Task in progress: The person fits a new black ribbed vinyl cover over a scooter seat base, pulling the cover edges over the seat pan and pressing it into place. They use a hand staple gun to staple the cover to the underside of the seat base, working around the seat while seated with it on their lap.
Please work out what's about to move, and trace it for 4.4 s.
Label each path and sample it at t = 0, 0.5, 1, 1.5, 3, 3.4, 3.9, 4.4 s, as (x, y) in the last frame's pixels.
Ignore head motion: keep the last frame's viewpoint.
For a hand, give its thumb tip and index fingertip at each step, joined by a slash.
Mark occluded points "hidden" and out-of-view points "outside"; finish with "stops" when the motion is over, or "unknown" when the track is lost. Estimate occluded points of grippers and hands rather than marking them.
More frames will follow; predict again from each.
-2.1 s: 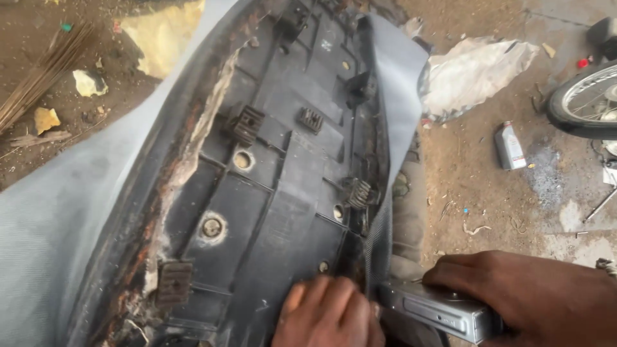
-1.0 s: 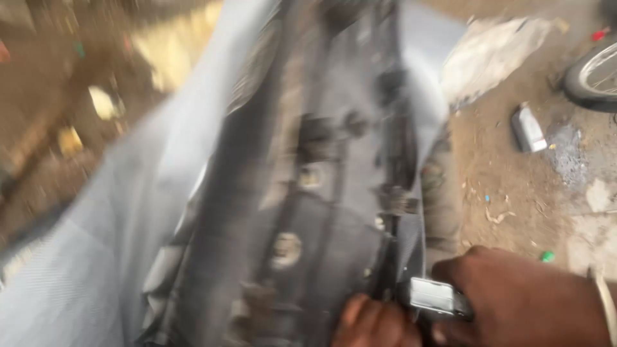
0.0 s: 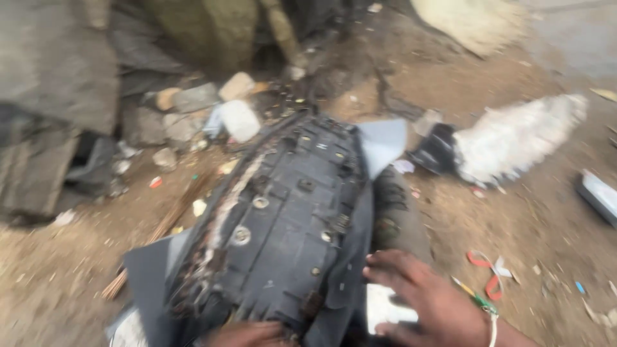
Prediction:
scooter seat with black ribbed vinyl cover: (280, 231) (276, 231) (279, 160) (270, 189) (223, 210) (198, 228) (162, 231) (174, 260)
silver hand staple gun: (389, 307) (394, 329) outside outside stops
left hand: (281, 332)/(279, 318) (216, 282)/(191, 248) (502, 315)/(517, 221) (290, 103)/(272, 97) (241, 123)/(226, 120) (269, 150)/(252, 128) (287, 241)/(296, 223) (331, 339)/(322, 321)
right hand: (380, 334)/(365, 285) (384, 227)/(365, 228) (451, 246)/(389, 229) (466, 190)/(430, 177) (289, 195)/(327, 162) (249, 205)/(256, 166) (372, 269)/(346, 197) (396, 334)/(369, 261)

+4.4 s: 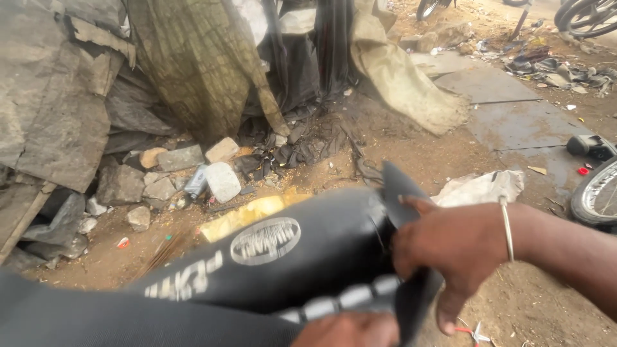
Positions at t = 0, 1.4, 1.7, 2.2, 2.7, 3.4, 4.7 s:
scooter seat with black ribbed vinyl cover: (231, 289) (283, 280) (244, 294) (250, 297) (274, 283) (244, 294) (237, 305)
left hand: outside/(376, 337) (348, 198)/(321, 194) (341, 191)/(331, 189) (341, 189)/(329, 188) (352, 214)/(328, 195) (334, 194)/(332, 193) (334, 204)/(329, 202)
right hand: (449, 332)/(408, 277) (352, 192)/(359, 188) (353, 195)/(352, 192) (351, 193)/(359, 194) (366, 191)/(366, 187) (354, 207)/(350, 199) (365, 211)/(349, 199)

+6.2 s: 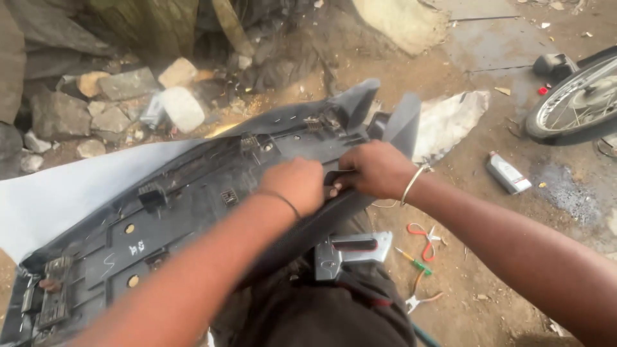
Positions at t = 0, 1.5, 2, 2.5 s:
scooter seat with black ribbed vinyl cover: (207, 217) (260, 160) (272, 167) (283, 157)
right hand: (339, 176)/(346, 169) (337, 178)/(338, 172) (345, 185)/(341, 180) (377, 291)/(369, 270)

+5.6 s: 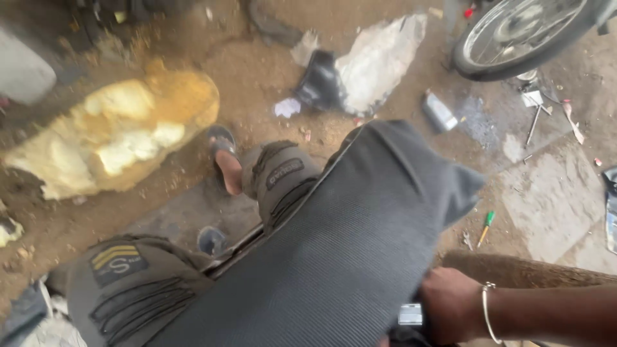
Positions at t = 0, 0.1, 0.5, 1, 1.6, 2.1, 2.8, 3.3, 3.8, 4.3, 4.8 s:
scooter seat with black ribbed vinyl cover: hidden (289, 263) (217, 339) outside outside outside outside (31, 325) (40, 343) (51, 330) (42, 345)
silver hand staple gun: (411, 318) (395, 312) outside outside outside stops
right hand: (420, 327)/(399, 303) (420, 327)/(407, 309) outside/(433, 320) outside/(375, 343) (428, 319)/(420, 267) (428, 289)/(419, 267) (376, 205)/(414, 129) (253, 338)/(212, 311) (260, 281)/(306, 188) outside (406, 139)/(407, 99)

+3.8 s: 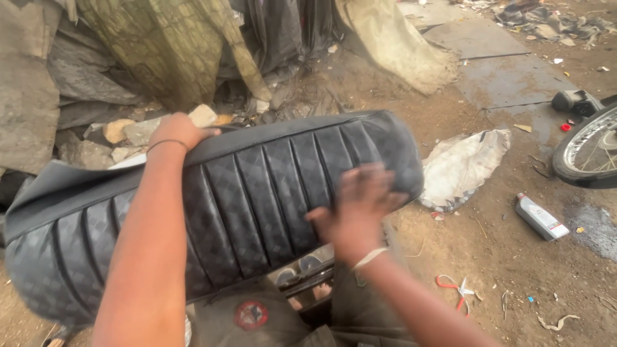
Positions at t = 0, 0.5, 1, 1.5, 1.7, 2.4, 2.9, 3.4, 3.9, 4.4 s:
right hand: (307, 216)/(343, 175) (254, 291)/(246, 236) (396, 151)/(415, 144) (385, 111)/(380, 123) (397, 118)/(393, 122) (405, 125)/(401, 127) (395, 137)/(391, 139) (403, 150)/(394, 143) (406, 157)/(400, 153) (417, 161)/(412, 153)

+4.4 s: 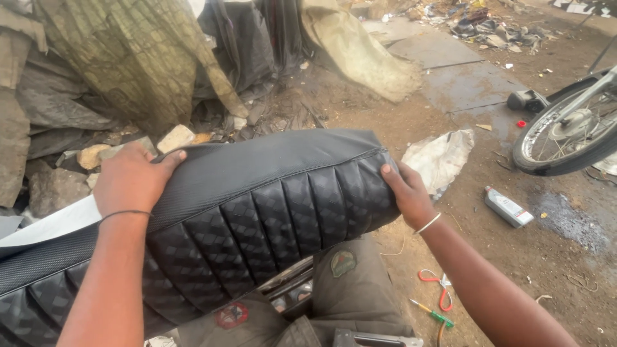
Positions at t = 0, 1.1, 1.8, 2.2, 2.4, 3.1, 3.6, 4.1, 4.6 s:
scooter seat with black ribbed vinyl cover: (198, 231) (213, 214) (221, 212) (223, 216) (225, 214) (254, 217) (249, 227) stops
left hand: (183, 156)/(148, 166) (368, 155)/(359, 154) (371, 152)/(364, 145) (361, 156)/(352, 152) (363, 163)/(352, 155) (365, 175)/(358, 183) (367, 180)/(351, 171) stops
right hand: (387, 166)/(382, 158) (379, 163)/(366, 170) (384, 165)/(376, 170) (380, 179)/(367, 181) (376, 186)/(363, 186) (376, 191)/(364, 192) (377, 189)/(369, 190) (400, 206)/(392, 195) (398, 211)/(397, 200)

